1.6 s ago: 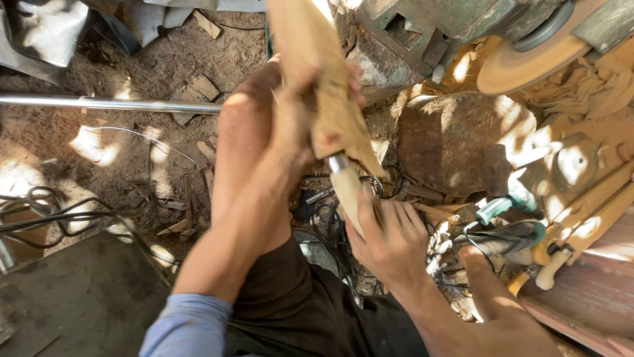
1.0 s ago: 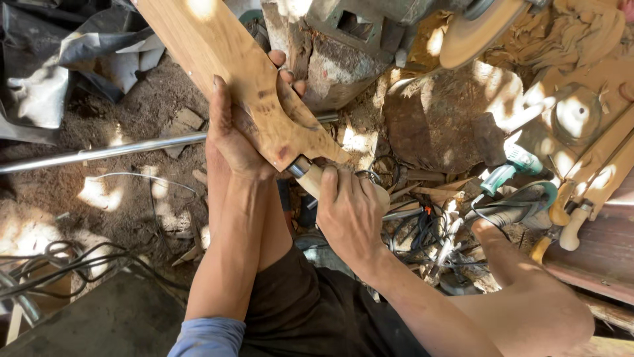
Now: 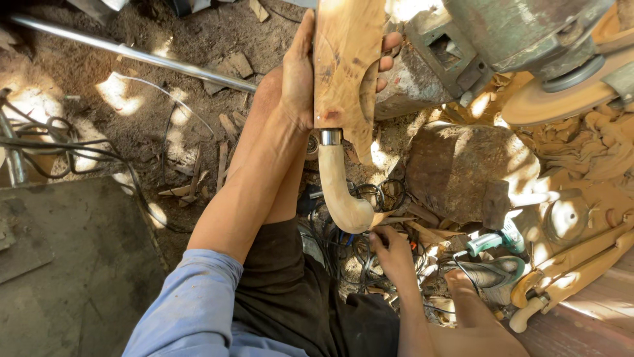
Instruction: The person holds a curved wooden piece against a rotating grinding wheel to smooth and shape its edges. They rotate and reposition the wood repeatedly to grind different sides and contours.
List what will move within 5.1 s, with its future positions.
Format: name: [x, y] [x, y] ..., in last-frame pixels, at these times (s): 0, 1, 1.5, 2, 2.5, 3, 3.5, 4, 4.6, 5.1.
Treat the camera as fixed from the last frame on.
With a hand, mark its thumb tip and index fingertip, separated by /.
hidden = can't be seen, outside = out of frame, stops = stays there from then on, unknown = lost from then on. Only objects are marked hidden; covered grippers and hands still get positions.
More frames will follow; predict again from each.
curved wooden sheath: [347, 50] [351, 67] [285, 43] outside outside [402, 55] [629, 194] [628, 129] [593, 139] [580, 144]
curved knife with pale handle: [333, 167] [325, 184] [304, 171] [261, 189] [359, 209] [349, 249] [372, 226] stops
left hand: [311, 16]/[381, 15] [380, 56]/[375, 65] outside outside outside [389, 48]/[404, 27] [548, 227]/[515, 206] [547, 191]/[524, 212] [554, 183]/[531, 207] [559, 173]/[543, 197]
right hand: [372, 236]/[374, 230] [324, 207]/[341, 192] [284, 190]/[293, 188] [283, 270]/[291, 261] [371, 266]/[379, 265] [363, 260]/[370, 253] [565, 246]/[571, 232] [582, 152]/[579, 143] [571, 143]/[566, 134] [568, 144]/[572, 130]

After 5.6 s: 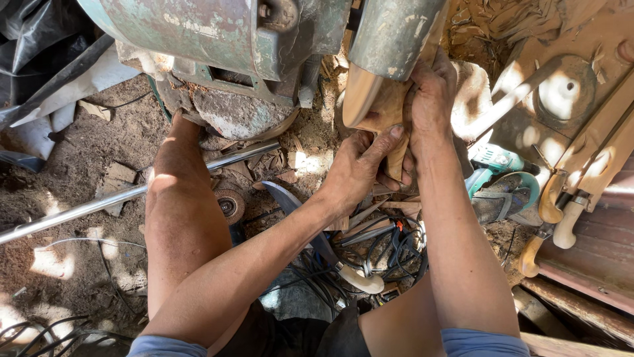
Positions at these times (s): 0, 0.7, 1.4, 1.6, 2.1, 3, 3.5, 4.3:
curved wooden sheath: [406, 84] [405, 84] [420, 47] [420, 44] [416, 52] [400, 76] [408, 75] [406, 80]
left hand: [396, 127]/[405, 157] [400, 117]/[410, 144] [393, 126]/[407, 152] [392, 132]/[405, 159] [384, 158]/[398, 179] [380, 187]/[394, 205] [385, 169]/[400, 187] [393, 138]/[404, 170]
right hand: [411, 58]/[409, 40] [419, 45]/[413, 32] [407, 51]/[406, 33] [404, 60]/[404, 39] [390, 91]/[388, 72] [384, 115]/[382, 101] [393, 94]/[391, 79] [409, 68]/[406, 47]

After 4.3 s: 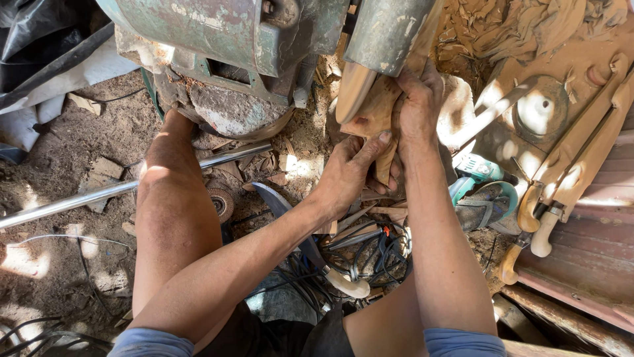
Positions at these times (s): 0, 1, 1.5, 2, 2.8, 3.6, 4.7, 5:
curved wooden sheath: [398, 79] [402, 81] [404, 82] [444, 110] [436, 98] [580, 163] [471, 138] [449, 106]
left hand: [385, 132]/[394, 164] [392, 122]/[397, 153] [388, 129]/[396, 164] [389, 203]/[376, 188] [389, 220]/[391, 229] [399, 269]/[395, 268] [376, 232]/[380, 220] [366, 203]/[365, 189]
right hand: [401, 70]/[400, 51] [419, 56]/[418, 39] [410, 64]/[407, 46] [470, 110]/[417, 113] [481, 132]/[492, 113] [604, 164]/[565, 120] [515, 125]/[497, 94] [475, 96]/[490, 65]

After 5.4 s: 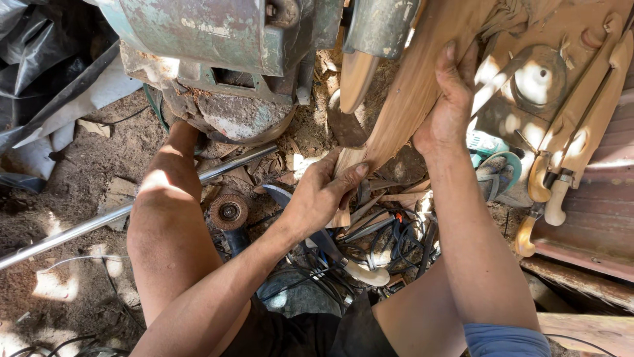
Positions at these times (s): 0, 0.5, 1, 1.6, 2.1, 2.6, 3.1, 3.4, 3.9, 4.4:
curved wooden sheath: [424, 69] [501, 141] [341, 186] [281, 160] [272, 156] [259, 139] [256, 140] [256, 140] [260, 140] [261, 139]
left hand: [364, 166]/[366, 163] [335, 165]/[313, 149] [323, 200]/[324, 165] [283, 142]/[268, 139] [297, 140]/[274, 141] [296, 127]/[267, 120] [295, 125]/[270, 118] [295, 125]/[269, 116] [297, 124]/[272, 118] [296, 125]/[276, 114]
right hand: [447, 57]/[458, 28] [434, 154]/[437, 138] [444, 158]/[453, 133] [387, 133]/[384, 115] [378, 127]/[374, 112] [374, 123]/[370, 109] stops

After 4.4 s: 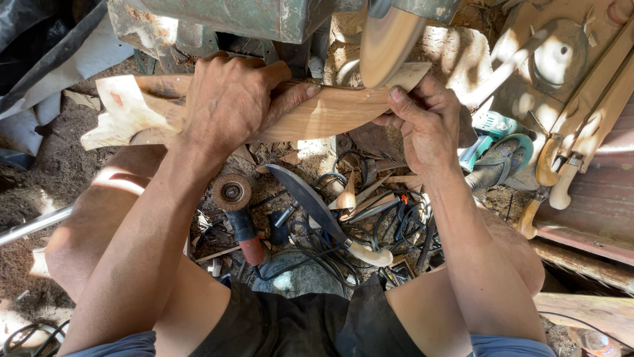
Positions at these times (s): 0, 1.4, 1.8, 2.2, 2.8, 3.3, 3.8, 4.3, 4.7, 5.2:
curved wooden sheath: [272, 111] [266, 105] [263, 103] [261, 101] [260, 99] [261, 99] [263, 100] [279, 119] [303, 133] [373, 174]
left hand: [313, 95]/[288, 83] [315, 93]/[287, 81] [314, 90]/[287, 75] [314, 89]/[287, 73] [315, 92]/[287, 75] [313, 87]/[288, 68] [312, 90]/[283, 77] [315, 103]/[284, 99] [316, 129]/[297, 119] [367, 189]/[355, 176]
right hand: [396, 92]/[392, 78] [394, 101]/[390, 85] [392, 101]/[391, 86] [392, 101]/[389, 87] [392, 101]/[389, 88] [391, 98]/[388, 85] [392, 97]/[389, 84] [396, 95]/[393, 80] [411, 96]/[407, 79] [425, 90]/[413, 73]

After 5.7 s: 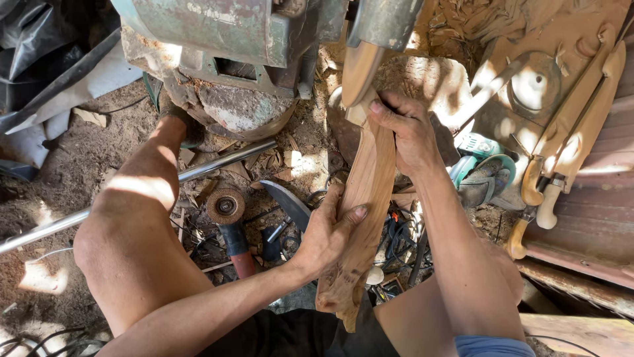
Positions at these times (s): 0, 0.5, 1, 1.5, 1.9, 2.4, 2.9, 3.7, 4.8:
curved wooden sheath: [365, 203] [368, 194] [370, 188] [359, 191] [358, 200] [367, 202] [371, 183] [361, 193] [370, 197]
left hand: [364, 208]/[352, 191] [369, 199]/[361, 187] [369, 194]/[362, 181] [353, 211]/[349, 204] [354, 223]/[349, 210] [369, 209]/[364, 195] [373, 190]/[367, 177] [359, 211]/[354, 206] [371, 202]/[367, 192]
right hand: [375, 109]/[365, 105] [378, 94]/[366, 87] [377, 88]/[367, 84] [391, 120]/[387, 124] [402, 136]/[391, 123] [376, 119]/[365, 110] [379, 95]/[368, 86] [397, 132]/[385, 120] [381, 112]/[373, 112]

